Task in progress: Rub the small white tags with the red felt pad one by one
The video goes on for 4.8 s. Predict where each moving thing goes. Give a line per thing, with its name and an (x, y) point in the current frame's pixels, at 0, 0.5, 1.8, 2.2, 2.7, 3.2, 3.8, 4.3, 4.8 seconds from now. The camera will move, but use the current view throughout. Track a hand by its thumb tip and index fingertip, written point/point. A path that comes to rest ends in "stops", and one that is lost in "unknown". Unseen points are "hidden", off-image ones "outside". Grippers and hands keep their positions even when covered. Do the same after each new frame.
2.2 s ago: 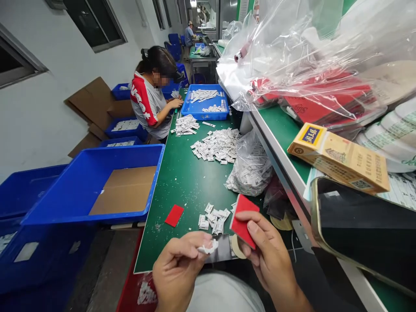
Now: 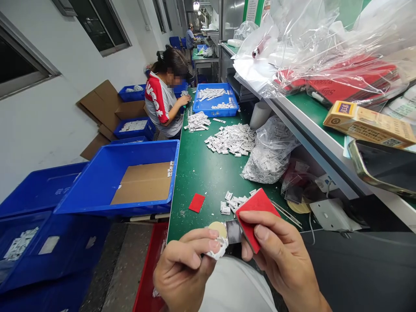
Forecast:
red felt pad: (258, 219) (251, 222) (253, 225) (258, 223) (264, 223) (269, 227) (274, 235) (271, 223) (270, 216)
small white tag: (217, 249) (218, 251) (214, 262) (218, 260) (223, 258) (227, 261) (227, 265) (229, 259) (276, 125)
left hand: (213, 246)/(194, 265) (218, 254)/(195, 266) (219, 271)/(192, 262) (220, 271)/(194, 261) (224, 269)/(197, 258) (229, 271)/(200, 259) (231, 278)/(201, 264) (232, 270)/(205, 258) (273, 134)/(265, 130)
right hand: (256, 227)/(241, 215) (227, 249)/(225, 237) (225, 264)/(231, 269) (228, 260)/(234, 263) (233, 256)/(240, 262) (239, 261)/(246, 267) (240, 268)/(244, 271) (245, 266)/(245, 263) (261, 219)/(258, 226)

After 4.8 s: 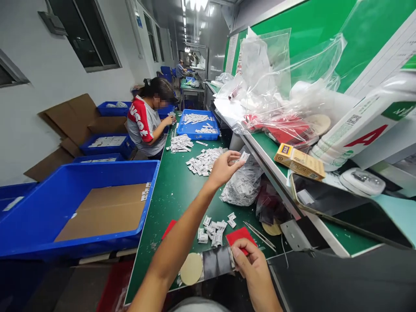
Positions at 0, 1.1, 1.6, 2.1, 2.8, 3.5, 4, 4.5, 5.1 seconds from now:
red felt pad: (241, 242) (207, 238) hidden hidden hidden hidden hidden hidden hidden
red felt pad: (169, 230) (169, 230) (169, 230) (169, 230) (171, 228) (242, 248) (250, 247) (228, 255) (237, 284)
small white tag: hidden hidden hidden hidden hidden hidden (206, 213) (219, 258) (225, 262)
left hand: (242, 164)/(237, 160) (184, 254)/(186, 249) (223, 247)/(224, 243) (211, 214)/(211, 212) (163, 219)/(171, 211) (212, 229)/(212, 224) (210, 211)/(206, 208) (225, 240)/(223, 237) (225, 262)/(200, 249)
right hand: (233, 246)/(231, 254) (210, 239)/(210, 235) unknown

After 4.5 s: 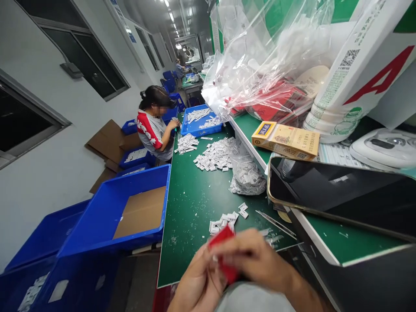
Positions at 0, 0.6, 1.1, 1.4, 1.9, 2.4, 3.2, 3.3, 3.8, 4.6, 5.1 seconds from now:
red felt pad: (225, 254) (233, 284) (236, 224) (220, 255) (227, 266) (239, 210) (235, 230) (236, 229) outside (243, 311) (250, 251)
small white tag: (214, 258) (219, 263) (223, 266) (218, 265) (208, 261) (205, 264) (203, 262) (203, 262) (205, 259) (212, 269) (215, 284)
left hand: (217, 240)/(221, 235) (219, 263)/(189, 252) (224, 270)/(222, 258) (222, 277)/(219, 268) (205, 281)/(211, 281) (208, 263)/(196, 286) (207, 265)/(192, 273) (207, 263)/(195, 265) (208, 261)/(197, 264) (213, 269)/(202, 272) (218, 283)/(208, 295)
right hand: (224, 245)/(215, 242) (230, 265)/(217, 255) (231, 233)/(219, 224) (217, 241)/(208, 234) (227, 282)/(217, 264) (224, 225)/(220, 214) (234, 225)/(223, 222) (237, 227)/(227, 221) outside outside (250, 244)/(237, 240)

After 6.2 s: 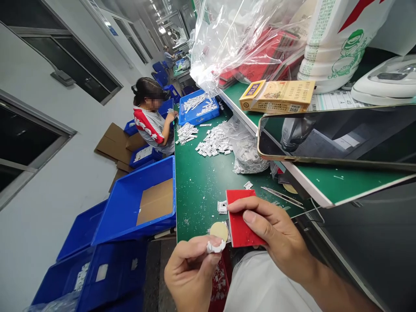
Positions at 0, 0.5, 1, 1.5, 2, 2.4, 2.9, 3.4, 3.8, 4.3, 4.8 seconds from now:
red felt pad: (246, 218) (240, 223) (250, 205) (293, 219) (286, 219) (288, 219) (260, 213) (277, 212) (256, 252) (275, 214) (255, 262)
small white tag: (216, 247) (205, 244) (224, 221) hidden hidden hidden hidden hidden hidden hidden hidden
small white tag: hidden hidden hidden hidden hidden (238, 178) (242, 222) (222, 226) (232, 243) (220, 226) (235, 232)
left hand: (216, 250)/(204, 252) (202, 233)/(207, 223) (218, 213)/(217, 210) (219, 146)/(214, 139) (256, 185)/(252, 179) (244, 178)/(241, 174) (239, 228)/(216, 211) (228, 225)/(216, 222) (236, 234)/(202, 228) (217, 225)/(210, 204) (237, 233)/(240, 232)
right hand: (243, 211)/(231, 211) (244, 213)/(229, 210) (248, 208)/(236, 203) (290, 213)/(279, 210) (280, 218)/(271, 211) (284, 214)/(273, 209) (259, 223)/(243, 212) (278, 206)/(265, 200) (252, 238)/(233, 225) (271, 209)/(256, 198) (260, 271)/(240, 259)

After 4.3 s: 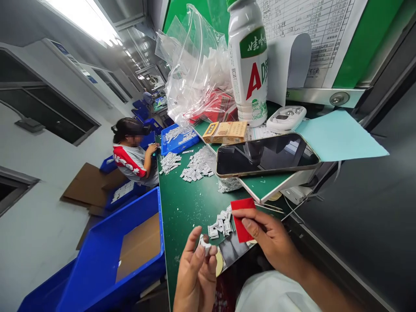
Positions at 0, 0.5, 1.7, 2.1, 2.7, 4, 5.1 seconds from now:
red felt pad: (246, 220) (230, 265) (233, 220) (238, 239) (227, 253) (233, 211) (254, 223)
small white tag: (205, 246) (217, 247) hidden (213, 253) (209, 260) (215, 269) (202, 210)
left hand: (202, 245)/(194, 227) (218, 247)/(222, 246) unknown
right hand: (241, 217)/(230, 211) (234, 272)/(218, 267) (225, 218)/(217, 216) (238, 232)/(222, 225) (222, 243)/(211, 235) (220, 223)/(212, 210) (246, 218)/(237, 214)

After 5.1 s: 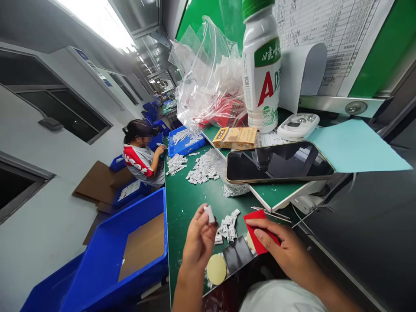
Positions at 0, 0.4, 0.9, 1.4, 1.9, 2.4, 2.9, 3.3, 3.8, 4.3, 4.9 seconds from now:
red felt pad: (262, 231) (283, 236) (273, 233) (243, 233) (255, 222) (235, 265) (247, 260) (230, 249) (240, 241) (248, 223) (242, 262)
small white tag: hidden hidden (235, 209) (231, 241) (208, 242) (212, 244) (216, 246) (221, 260) (220, 258) (218, 254) (216, 259)
left hand: (209, 209)/(207, 203) (212, 173)/(208, 169) (238, 208)/(234, 203) (229, 244)/(209, 227) (215, 243)/(204, 240) (229, 253)/(199, 256) (216, 245)/(216, 238) (216, 250)/(223, 250) (216, 257)/(217, 252) (216, 258)/(213, 254) (221, 263)/(219, 261)
right hand: (254, 225)/(244, 220) (279, 232)/(269, 224) (271, 231)/(260, 223) (245, 235)/(230, 226) (254, 217)/(244, 211) (236, 238)/(222, 227) (247, 271)/(226, 255) (238, 265)/(222, 256) (240, 244)/(227, 239) (242, 237)/(230, 230) (237, 238)/(224, 232)

